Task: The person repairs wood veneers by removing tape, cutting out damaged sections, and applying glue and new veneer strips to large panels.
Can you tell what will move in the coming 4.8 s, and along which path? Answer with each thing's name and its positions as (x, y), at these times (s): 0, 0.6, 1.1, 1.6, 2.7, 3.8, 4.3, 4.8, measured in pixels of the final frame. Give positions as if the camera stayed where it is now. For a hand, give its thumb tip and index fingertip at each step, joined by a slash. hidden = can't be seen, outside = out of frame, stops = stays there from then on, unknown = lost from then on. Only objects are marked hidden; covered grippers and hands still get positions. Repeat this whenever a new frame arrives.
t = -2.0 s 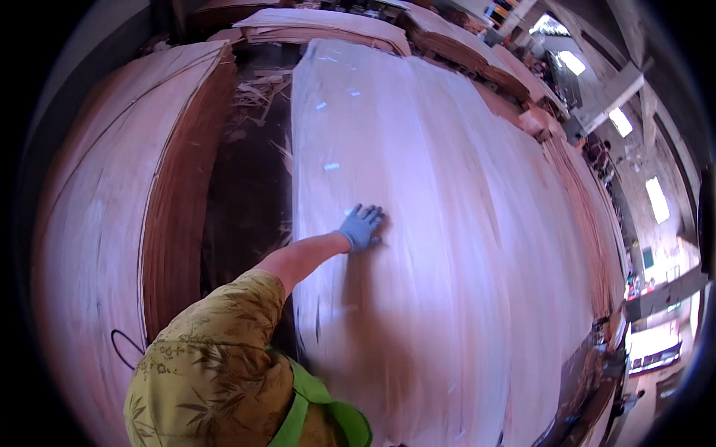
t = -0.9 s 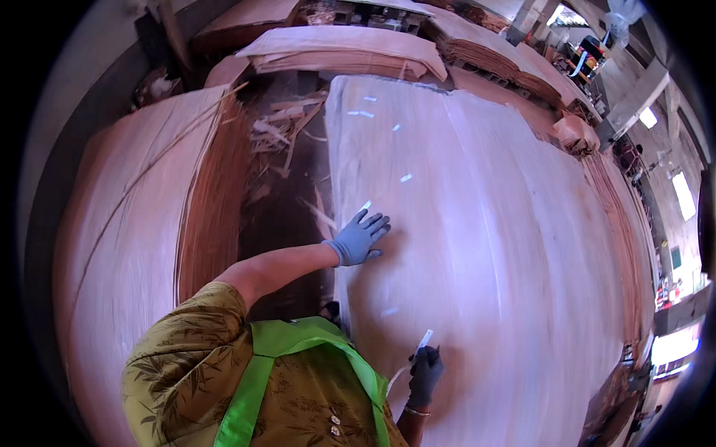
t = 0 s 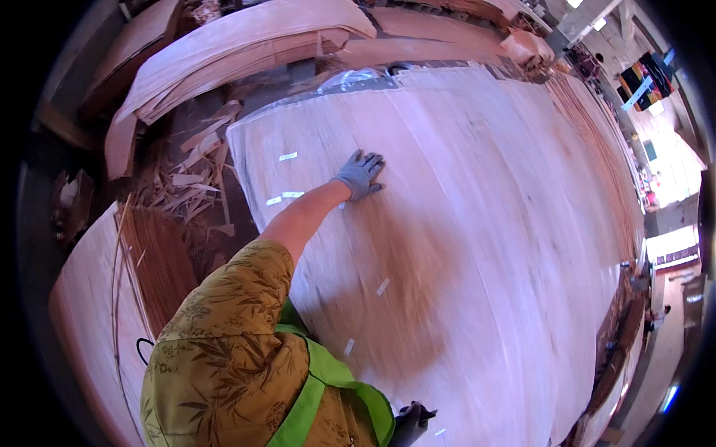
large thin wood veneer sheet: (414, 268) (414, 268) (414, 268) (414, 268) (377, 252) (402, 234) stops
small black knife: (428, 415) (383, 407) (369, 421) (321, 375) (338, 332) (374, 160) (367, 165) (364, 171)
white paper tape strip: hidden hidden hidden (322, 354) (300, 329) (370, 149) (360, 153) (361, 157)
left hand: (387, 189)/(385, 164) (333, 213)/(338, 186) (312, 152)/(308, 130) (342, 112)/(341, 98) (276, 121)/(279, 111) (370, 135)/(386, 123) (371, 134)/(385, 137) (370, 134)/(383, 138)
right hand: (416, 411)/(414, 404) (375, 397)/(368, 399) (358, 412)/(351, 416) (314, 361)/(310, 360) (330, 320)/(326, 321) (374, 147)/(371, 151) (370, 151)/(367, 155) (367, 156)/(364, 160)

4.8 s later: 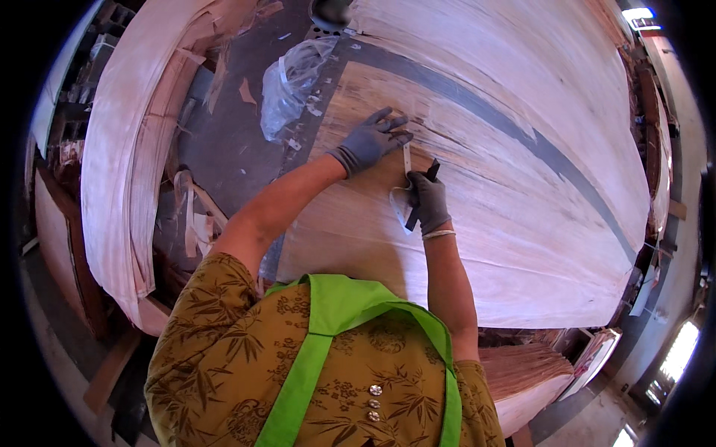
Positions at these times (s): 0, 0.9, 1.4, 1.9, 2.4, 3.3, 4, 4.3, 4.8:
small black knife: (424, 192) (463, 169) (462, 171) (431, 199) (474, 214) (494, 230) (521, 251) (475, 336) (375, 424)
white paper tape strip: (406, 177) (456, 149) (431, 174) (421, 189) (459, 201) (502, 203) (519, 198) stops
left hand: (393, 142)/(409, 135) (432, 142)/(438, 129) (440, 140)/(456, 137) (440, 147)/(452, 144) (456, 179)/(469, 175) (494, 192)/(503, 189) (472, 184)/(491, 170) (362, 161)/(366, 126) (350, 144)/(361, 118)
right hand: (411, 172)/(410, 176) (455, 146)/(451, 147) (454, 146)/(453, 153) (430, 176)/(426, 182) (466, 194)/(464, 201) (495, 210)/(490, 212) (510, 246)/(508, 251) (465, 326)/(464, 323) (370, 422)/(368, 420)

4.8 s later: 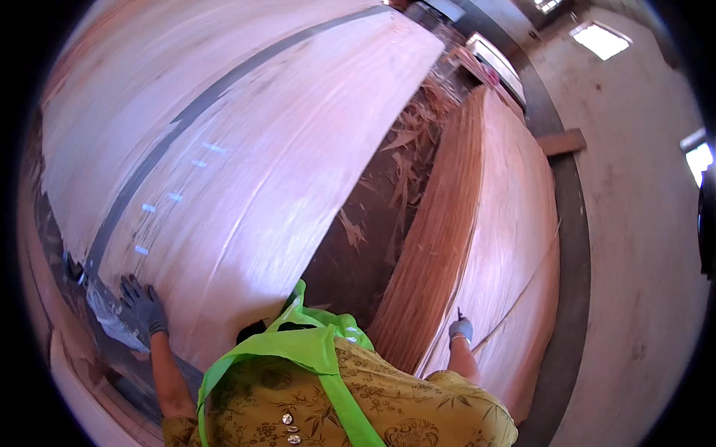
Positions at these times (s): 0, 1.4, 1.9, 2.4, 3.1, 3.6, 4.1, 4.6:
large thin wood veneer sheet: (252, 179) (252, 179) (252, 179) (252, 179) (231, 192) (240, 184) (238, 182) (281, 206)
long thin bamboo stick: (518, 298) hidden hidden (291, 220) (208, 185) (190, 231) (210, 235) hidden
small black knife: (460, 315) hidden hidden (287, 284) (243, 365) (221, 368) (221, 339) hidden
right hand: (454, 321)/(454, 321) (374, 360)/(379, 354) (238, 319)/(246, 305) (288, 283)/(285, 273) (231, 358)/(232, 364) (204, 359)/(206, 364) (204, 336)/(203, 338) (193, 358)/(202, 355)

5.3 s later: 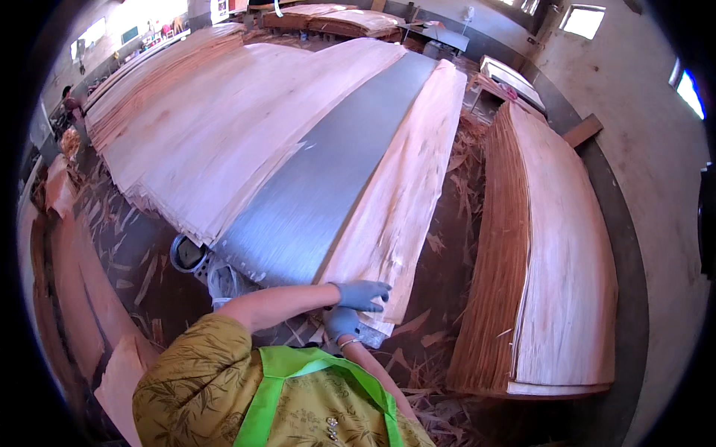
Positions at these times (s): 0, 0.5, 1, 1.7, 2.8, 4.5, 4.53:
large thin wood veneer sheet: (405, 190) (406, 188) (445, 196) (476, 233) (582, 274) (578, 296) (575, 295)
long thin bamboo stick: hidden (349, 307) (437, 350) (522, 236) (602, 403) (628, 323) (626, 322)
small black knife: hidden (375, 281) (455, 300) (514, 319) (632, 357) (617, 359) (615, 358)
left hand: (381, 307)/(383, 298) (337, 326)/(346, 327) (361, 334)/(369, 329) (365, 371)/(369, 369) (436, 321)/(448, 319) (530, 362)/(522, 356) (528, 362)/(519, 357)
right hand: (323, 309)/(333, 309) (365, 282)/(367, 283) (438, 297)/(440, 297) (496, 315)/(497, 311) (627, 355)/(620, 354) (613, 359)/(615, 357) (612, 359)/(614, 357)

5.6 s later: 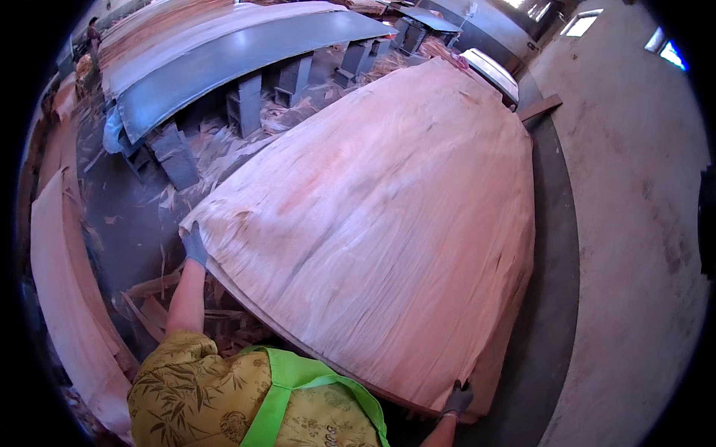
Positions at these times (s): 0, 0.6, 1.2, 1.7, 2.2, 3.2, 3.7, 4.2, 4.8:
large thin wood veneer sheet: (386, 218) (363, 207) (360, 218) (361, 263) (393, 246) (400, 197) stops
long thin bamboo stick: (496, 313) hidden hidden (469, 308) (480, 322) (489, 323) (464, 427) (523, 349) (486, 294)
small black knife: (465, 386) (466, 373) (462, 391) (451, 385) (450, 398) hidden hidden hidden hidden
left hand: (193, 221)/(186, 219) (201, 215)/(199, 220) (200, 220)/(194, 224) (180, 218)/(183, 225) (186, 224)/(174, 225) (304, 312)/(307, 286) unknown
right hand: (458, 381)/(466, 379) (459, 368)/(464, 366) (458, 382)/(467, 378) (443, 383)/(449, 383) (444, 387)/(447, 388) outside outside outside outside

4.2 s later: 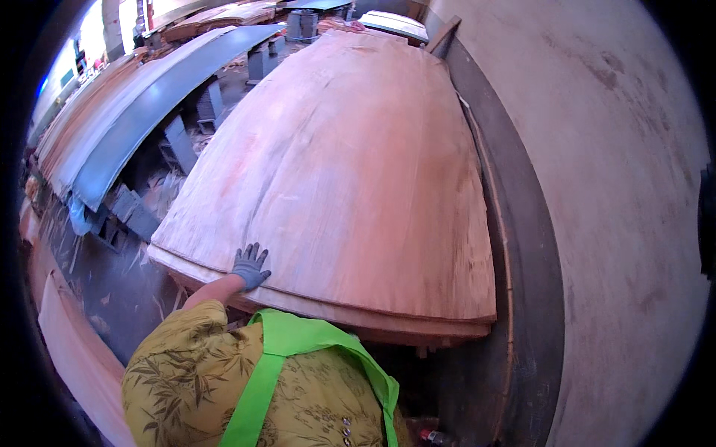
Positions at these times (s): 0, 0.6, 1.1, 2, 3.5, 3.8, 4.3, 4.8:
long thin bamboo stick: (503, 240) (433, 198) (406, 193) (253, 171) (322, 127) (294, 142) (264, 147) (218, 141)
small black knife: hidden hidden hidden (335, 370) (427, 324) (393, 338) (395, 370) (301, 294)
right hand: (410, 398)/(412, 404) (412, 393)/(416, 399) (409, 397)/(413, 404) (324, 364)/(326, 373) (409, 319)/(427, 323) (376, 331)/(392, 337) (383, 362)/(395, 377) (292, 291)/(296, 305)

